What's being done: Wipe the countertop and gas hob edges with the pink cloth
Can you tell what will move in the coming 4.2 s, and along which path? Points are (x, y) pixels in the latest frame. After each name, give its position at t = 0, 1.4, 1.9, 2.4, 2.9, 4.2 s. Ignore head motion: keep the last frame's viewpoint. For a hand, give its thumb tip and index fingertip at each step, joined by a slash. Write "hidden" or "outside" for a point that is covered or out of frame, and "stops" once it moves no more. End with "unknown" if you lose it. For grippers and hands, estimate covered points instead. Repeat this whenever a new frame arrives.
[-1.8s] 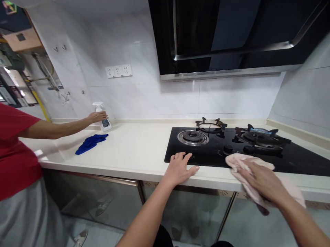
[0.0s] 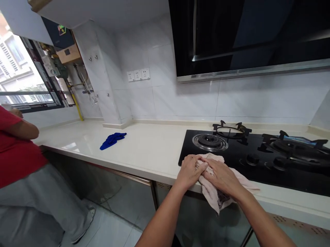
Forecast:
pink cloth with purple stripe: (216, 182) (217, 184) (222, 188) (213, 184) (181, 174) (172, 177)
left hand: (206, 164)/(204, 159) (194, 160)/(195, 159) (224, 170)/(222, 162) (224, 175)/(215, 169) (184, 158)/(179, 159) (177, 167)/(170, 163)
right hand: (204, 170)/(202, 159) (220, 167)/(220, 164) (245, 176)/(240, 173) unknown

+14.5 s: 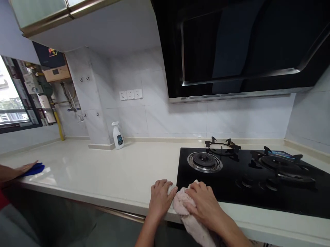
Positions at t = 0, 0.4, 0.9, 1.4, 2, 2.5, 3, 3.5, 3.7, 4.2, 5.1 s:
pink cloth with purple stripe: (191, 213) (202, 207) (219, 205) (198, 185) (252, 216) (274, 213) (268, 225) (233, 214) (191, 212) (252, 230) (196, 219)
right hand: (185, 202)/(184, 194) (197, 180)/(199, 181) (207, 178)/(212, 178) (190, 170)/(194, 168) (248, 195)/(251, 192) (271, 189)/(276, 191) (269, 205)/(270, 203) (230, 192)/(233, 192) (191, 197)/(192, 192) (251, 211)/(250, 204) (204, 228)/(198, 215)

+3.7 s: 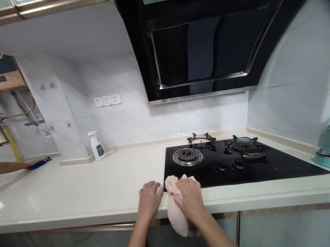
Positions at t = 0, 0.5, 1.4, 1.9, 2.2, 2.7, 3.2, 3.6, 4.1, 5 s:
pink cloth with purple stripe: (180, 207) (229, 205) (184, 211) (217, 212) (197, 202) (196, 204) (198, 203) (201, 201) (190, 206) (193, 206)
left hand: (160, 188)/(161, 186) (160, 188)/(160, 186) (160, 188)/(161, 186) (161, 188)/(161, 186) (161, 189)/(161, 187) (161, 188)/(161, 186) (195, 188)/(193, 181) (213, 191)/(205, 175) (189, 198)/(191, 191) (197, 197)/(195, 188)
right hand: (178, 192)/(179, 187) (226, 190)/(225, 184) (191, 216)/(185, 205) (223, 208)/(219, 201) (199, 183)/(197, 179) (199, 178)/(198, 181) (207, 175)/(205, 177) (220, 181)/(215, 176) (216, 186)/(213, 178) (217, 185)/(214, 177)

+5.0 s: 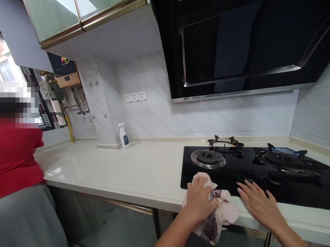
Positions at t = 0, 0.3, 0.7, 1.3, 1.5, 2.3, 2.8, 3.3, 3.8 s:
pink cloth with purple stripe: (210, 208) (196, 206) (204, 197) (185, 185) (173, 183) (183, 199) (177, 199) (154, 196) (206, 209)
left hand: (216, 200)/(215, 191) (196, 186)/(196, 183) (207, 175)/(205, 173) (182, 167)/(180, 165) (169, 167)/(168, 166) (187, 189)/(182, 183) (173, 190)/(171, 183) (150, 186)/(149, 181) (212, 207)/(202, 195)

